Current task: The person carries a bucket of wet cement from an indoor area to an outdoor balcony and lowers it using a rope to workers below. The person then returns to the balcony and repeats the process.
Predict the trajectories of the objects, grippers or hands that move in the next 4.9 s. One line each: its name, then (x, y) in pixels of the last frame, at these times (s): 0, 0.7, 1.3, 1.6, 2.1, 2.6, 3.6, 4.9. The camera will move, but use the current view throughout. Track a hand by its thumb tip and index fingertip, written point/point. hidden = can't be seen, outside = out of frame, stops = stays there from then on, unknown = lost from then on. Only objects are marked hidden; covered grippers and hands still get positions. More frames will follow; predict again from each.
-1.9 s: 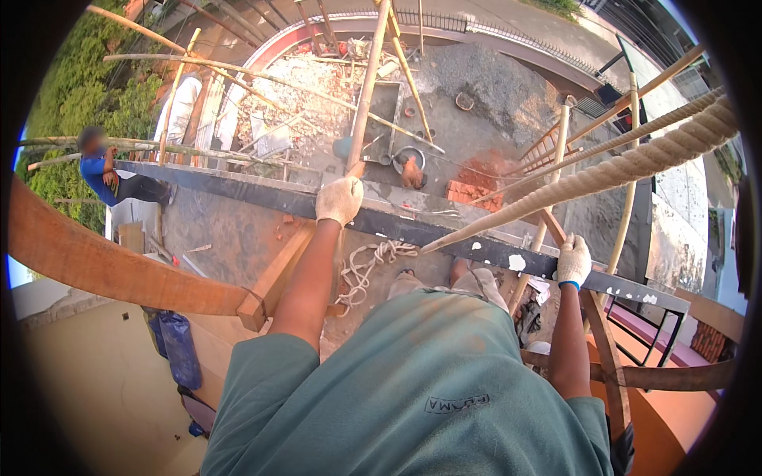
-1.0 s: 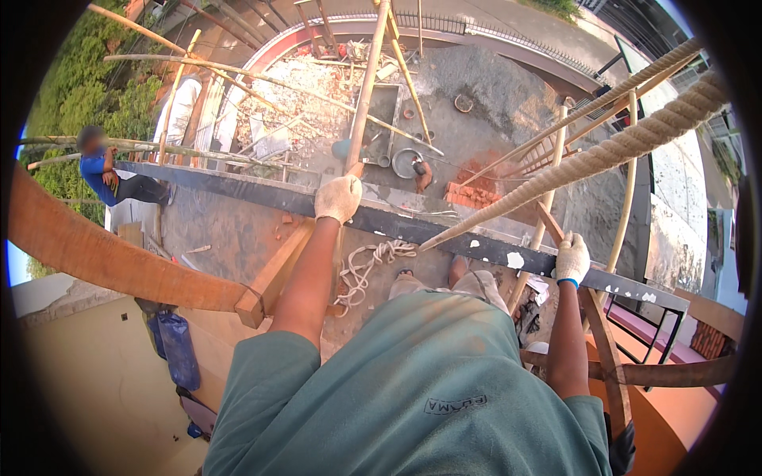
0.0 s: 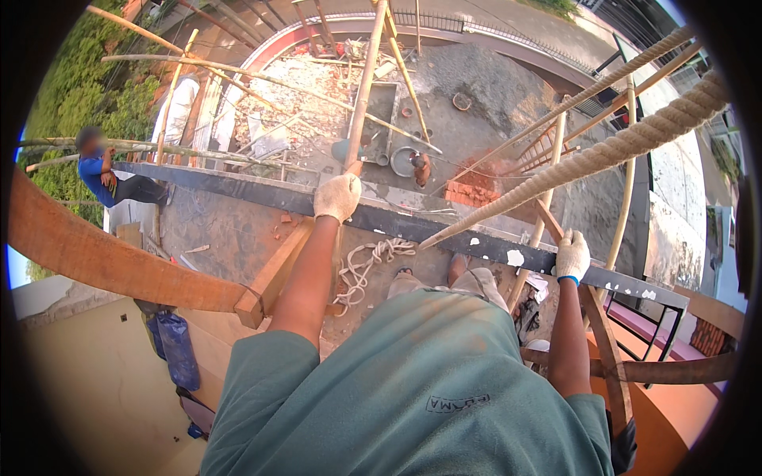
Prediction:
left hand: (356, 180)/(354, 185) (349, 173)/(344, 178) (329, 170)/(325, 164) (326, 179)/(324, 159) (334, 181)/(333, 171) (335, 181)/(335, 176) (346, 164)/(333, 167) (343, 179)/(338, 183)
right hand: (570, 229)/(569, 240) (566, 225)/(564, 233) (557, 225)/(554, 234) (553, 227)/(552, 237) (558, 232)/(558, 243) (557, 234)/(558, 244) (550, 234)/(551, 239) (573, 237)/(572, 249)

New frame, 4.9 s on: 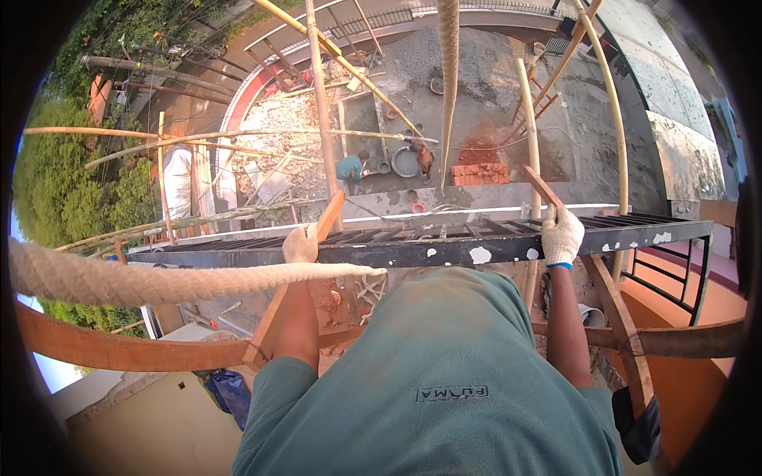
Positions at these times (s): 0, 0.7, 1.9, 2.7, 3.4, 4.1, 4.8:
left hand: (312, 225)/(312, 227) (310, 228)/(309, 234) (311, 226)/(311, 230) (311, 226)/(310, 231) (321, 210)/(318, 212) (429, 376)/(433, 377) (460, 347)/(472, 348)
right hand: (551, 207)/(555, 219) (550, 206)/(553, 222) (551, 208)/(555, 219) (550, 207)/(555, 219) (555, 196)/(560, 199) (417, 190)/(422, 176) (362, 222)/(371, 217)

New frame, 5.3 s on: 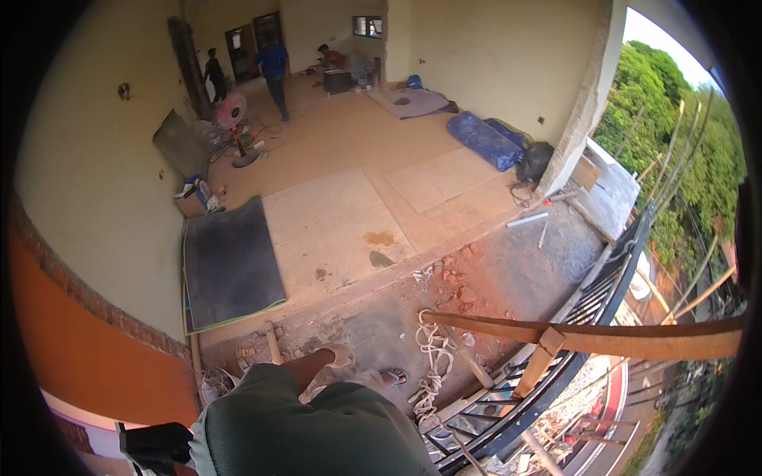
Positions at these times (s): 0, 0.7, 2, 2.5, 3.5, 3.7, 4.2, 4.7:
thick beige rope: (433, 369) (433, 369) (433, 369) (433, 369) (343, 456) (355, 465) outside (490, 442)
left hand: (351, 362)/(347, 360) (501, 408)/(517, 404) (492, 437)/(491, 424) (518, 460)/(496, 473) (406, 462)/(404, 465) (403, 464)/(403, 466) (397, 475)/(401, 472) (474, 421)/(483, 417)
right hand: (492, 448)/(484, 444) outside outside (450, 466)/(440, 469) outside outside outside outside

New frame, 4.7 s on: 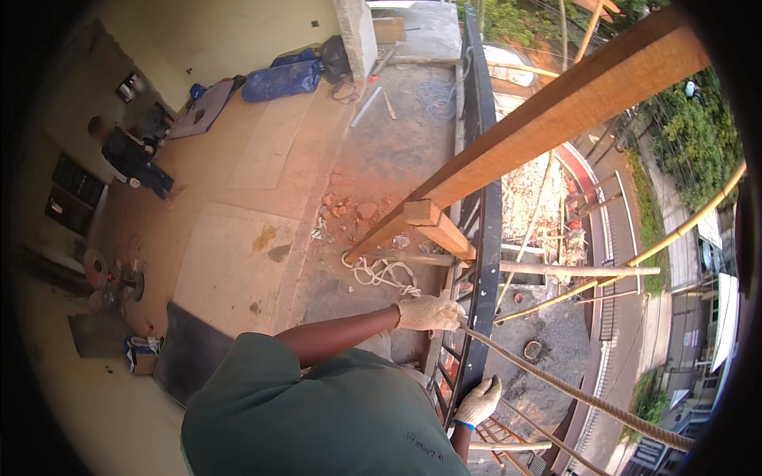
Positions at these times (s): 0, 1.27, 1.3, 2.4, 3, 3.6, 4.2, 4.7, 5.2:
thick beige rope: (482, 339) (573, 407) (573, 407) (573, 407) (547, 367) (547, 310) (600, 395) (583, 396) (568, 404)
left hand: (451, 331)/(460, 318) (114, 455)/(135, 471) (114, 459)/(136, 475) (306, 358)/(307, 355) (493, 352)/(526, 323) (497, 304)/(495, 306) (492, 303)/(485, 312) (489, 306)/(481, 315) (488, 341)/(480, 350)
right hand: (490, 382)/(497, 379) (495, 332)/(495, 328) (495, 333)/(496, 329) (494, 335)/(494, 331) (482, 329)/(487, 327) (507, 426)/(501, 419) (586, 450)/(600, 438) (575, 446)/(576, 439) (566, 433)/(566, 430)

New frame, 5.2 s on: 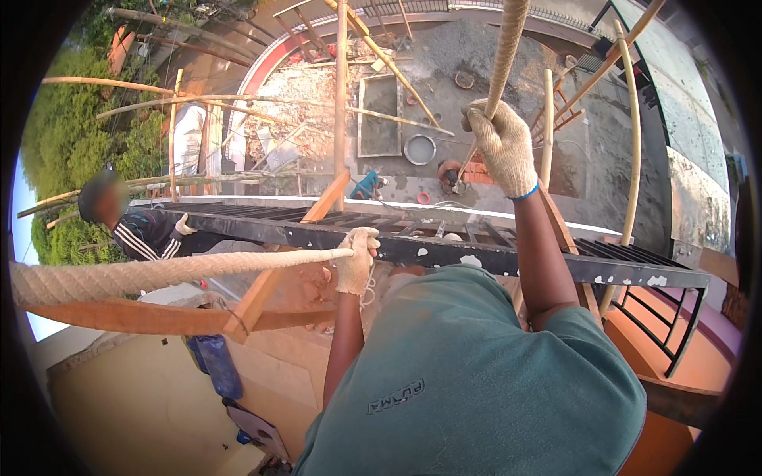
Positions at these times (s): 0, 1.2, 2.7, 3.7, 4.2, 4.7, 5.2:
thick beige rope: (298, 257) (293, 275) (292, 279) (302, 232) (364, 230) (453, 278) (493, 350)
left hand: (361, 230)/(375, 233) (338, 246)/(353, 251) (346, 245)/(362, 251) (364, 228)/(377, 237) (402, 227)/(409, 230) (449, 289)/(449, 292) (465, 346)/(458, 351)
right hand: (468, 115)/(469, 110) (459, 121)/(458, 115) (462, 110)/(462, 114) (548, 125)/(529, 89) (362, 268)/(363, 201) (463, 227)/(469, 227) (460, 241)/(462, 235)

